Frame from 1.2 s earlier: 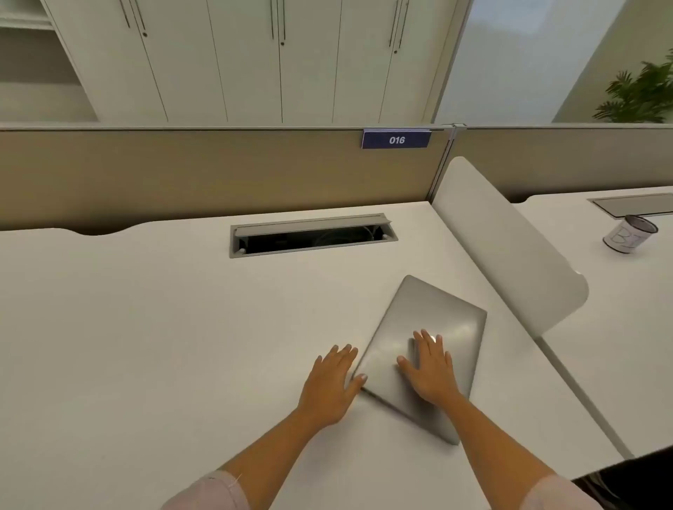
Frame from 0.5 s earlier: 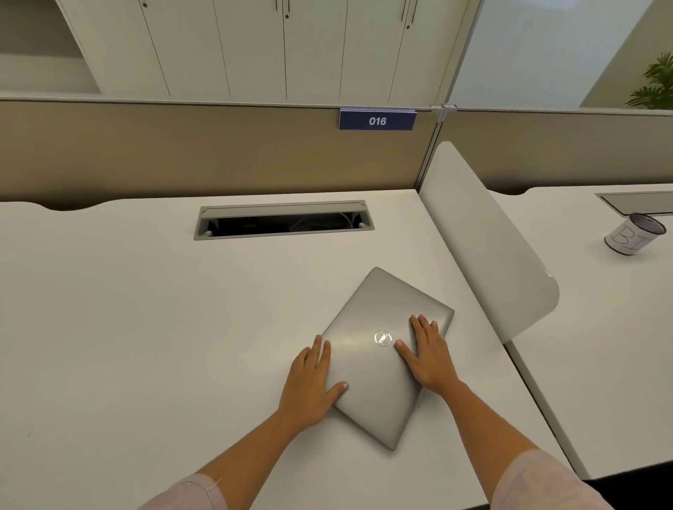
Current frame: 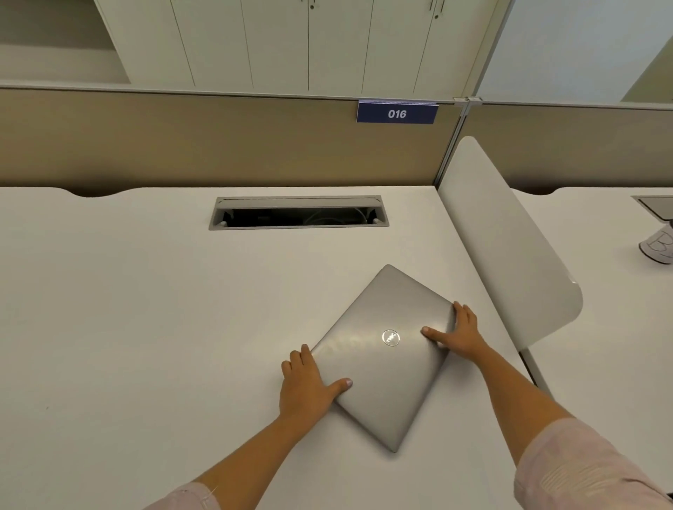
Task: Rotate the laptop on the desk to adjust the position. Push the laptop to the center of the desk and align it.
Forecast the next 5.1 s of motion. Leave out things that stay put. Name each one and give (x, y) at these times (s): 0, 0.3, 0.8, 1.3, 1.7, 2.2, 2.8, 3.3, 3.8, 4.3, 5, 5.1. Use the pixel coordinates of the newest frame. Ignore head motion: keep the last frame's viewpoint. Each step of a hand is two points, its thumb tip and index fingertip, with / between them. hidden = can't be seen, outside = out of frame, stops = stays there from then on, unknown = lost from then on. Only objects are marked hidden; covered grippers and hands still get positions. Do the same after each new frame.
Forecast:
silver Dell laptop: (390, 348) (390, 349) (385, 350) (344, 351) (272, 343) (216, 329) (210, 327) (202, 328) (201, 327) (201, 326) stops
left hand: (353, 377)/(306, 345) (353, 380)/(310, 356) (346, 379)/(308, 349) (302, 381)/(267, 350) (221, 370)/(195, 341) (159, 350)/(141, 322) (155, 346)/(139, 317) (176, 372)/(146, 334) (197, 404)/(151, 337) (182, 397)/(161, 328) (148, 383)/(163, 318) (147, 382)/(162, 317)
right hand: (423, 331)/(456, 305) (422, 330)/(461, 307) (420, 334)/(450, 312) (381, 334)/(419, 313) (312, 329)/(357, 308) (260, 319)/(306, 307) (258, 315)/(303, 304) (253, 319)/(278, 284) (248, 348)/(277, 283) (234, 352)/(284, 292) (210, 359)/(281, 319) (208, 358)/(281, 318)

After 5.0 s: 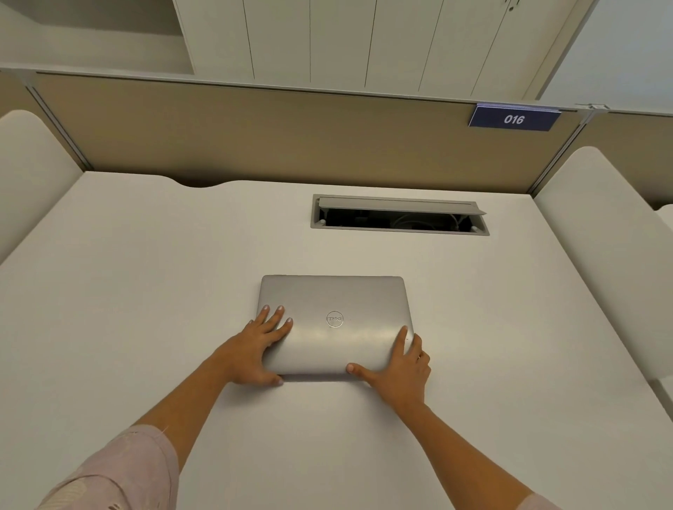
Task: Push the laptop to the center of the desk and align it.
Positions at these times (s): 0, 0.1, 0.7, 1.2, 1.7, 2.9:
left hand: (286, 380)/(291, 316) (284, 378)/(290, 315) (284, 372)/(288, 321) (284, 371)/(285, 322) (285, 368)/(284, 325) (296, 423)/(288, 378)
right hand: (347, 363)/(406, 327) (347, 362)/(406, 326) (358, 366)/(379, 328) (358, 366)/(379, 328) (358, 367)/(380, 330) (368, 422)/(376, 379)

